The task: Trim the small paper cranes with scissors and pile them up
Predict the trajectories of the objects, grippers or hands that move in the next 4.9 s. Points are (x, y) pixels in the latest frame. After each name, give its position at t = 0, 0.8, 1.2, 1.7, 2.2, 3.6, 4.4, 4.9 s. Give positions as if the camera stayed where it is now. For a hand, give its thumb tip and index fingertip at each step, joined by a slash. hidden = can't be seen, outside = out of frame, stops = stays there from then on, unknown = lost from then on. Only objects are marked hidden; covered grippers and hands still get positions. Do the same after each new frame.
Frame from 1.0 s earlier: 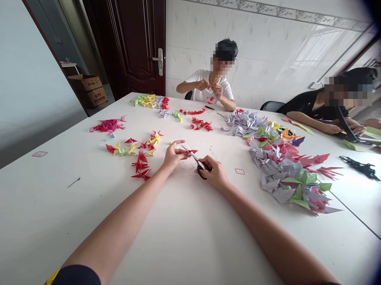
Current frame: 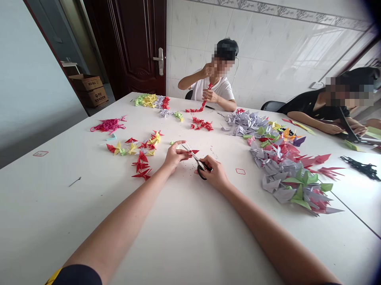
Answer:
small red paper crane: (193, 152) (193, 153) (192, 151) (181, 147) stops
left hand: (191, 155)/(186, 143) (192, 156)/(187, 143) (189, 154)/(185, 142) (182, 149)/(178, 141) (181, 149)/(177, 141) (183, 147)/(180, 141) stops

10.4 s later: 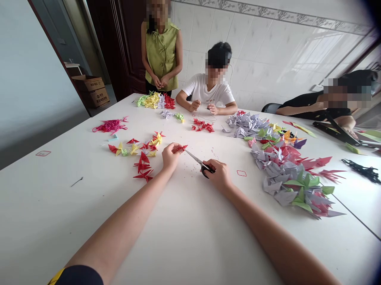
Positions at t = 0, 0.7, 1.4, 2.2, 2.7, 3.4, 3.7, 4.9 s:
small red paper crane: (183, 147) (184, 146) (185, 147) (190, 150) (191, 151) stops
left hand: (183, 149)/(182, 148) (184, 149)/(182, 146) (185, 149)/(181, 145) (190, 151)/(185, 145) (192, 151)/(186, 145) stops
right hand: (206, 170)/(203, 166) (203, 168)/(206, 164) (202, 169)/(204, 166) (202, 170)/(203, 166) (201, 170)/(204, 167) (199, 171)/(205, 168) stops

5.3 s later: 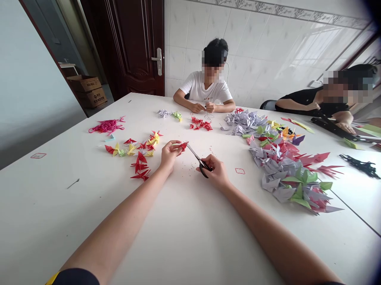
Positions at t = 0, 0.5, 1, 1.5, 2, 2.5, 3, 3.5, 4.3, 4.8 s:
right hand: (198, 168)/(204, 165) (201, 171)/(201, 167) (201, 171)/(201, 167) (202, 170)/(200, 166) (202, 168)/(201, 165) (203, 169)/(200, 165) (204, 163)/(205, 159) (203, 166)/(203, 161) stops

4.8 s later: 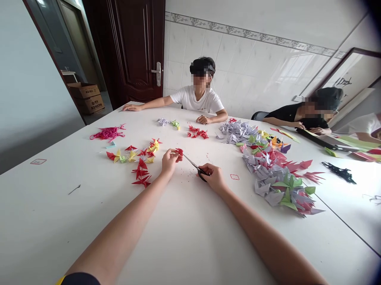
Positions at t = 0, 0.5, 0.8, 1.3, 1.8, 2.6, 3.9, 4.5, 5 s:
black-handled scissors: (198, 168) (199, 158) (200, 143) (168, 154) (163, 155) (199, 176) (202, 172) stops
small red paper crane: (179, 153) (187, 142) (193, 135) stops
small red paper crane: (150, 160) (150, 160) (150, 160) (150, 160) (149, 155) (183, 158) (180, 156) stops
left hand: (179, 152)/(178, 153) (177, 151)/(175, 152) (177, 152)/(177, 153) (180, 160)/(178, 160) (180, 158)/(179, 161) (185, 153)/(184, 153) (184, 156)/(184, 155) (186, 155)/(183, 155) (184, 153)/(181, 155)
right hand: (200, 174)/(198, 170) (198, 161)/(201, 160) (195, 145)/(201, 146) (174, 158)/(174, 156) (172, 157)/(169, 155) (199, 180)/(201, 178) (204, 179)/(204, 176) stops

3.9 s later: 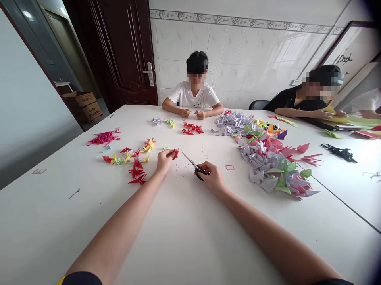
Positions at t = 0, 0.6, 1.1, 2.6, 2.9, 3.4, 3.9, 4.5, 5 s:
small red paper crane: (174, 153) (175, 154) (174, 154) (175, 156) (176, 156) (175, 157) (161, 154) (177, 165) (174, 162)
left hand: (177, 152)/(178, 151) (178, 151)/(176, 152) (177, 150)/(174, 152) (179, 155)/(172, 157) (181, 155)/(172, 156) (182, 155)/(174, 157) (166, 148)/(163, 151) (184, 165)/(178, 167) (181, 161)/(176, 164)

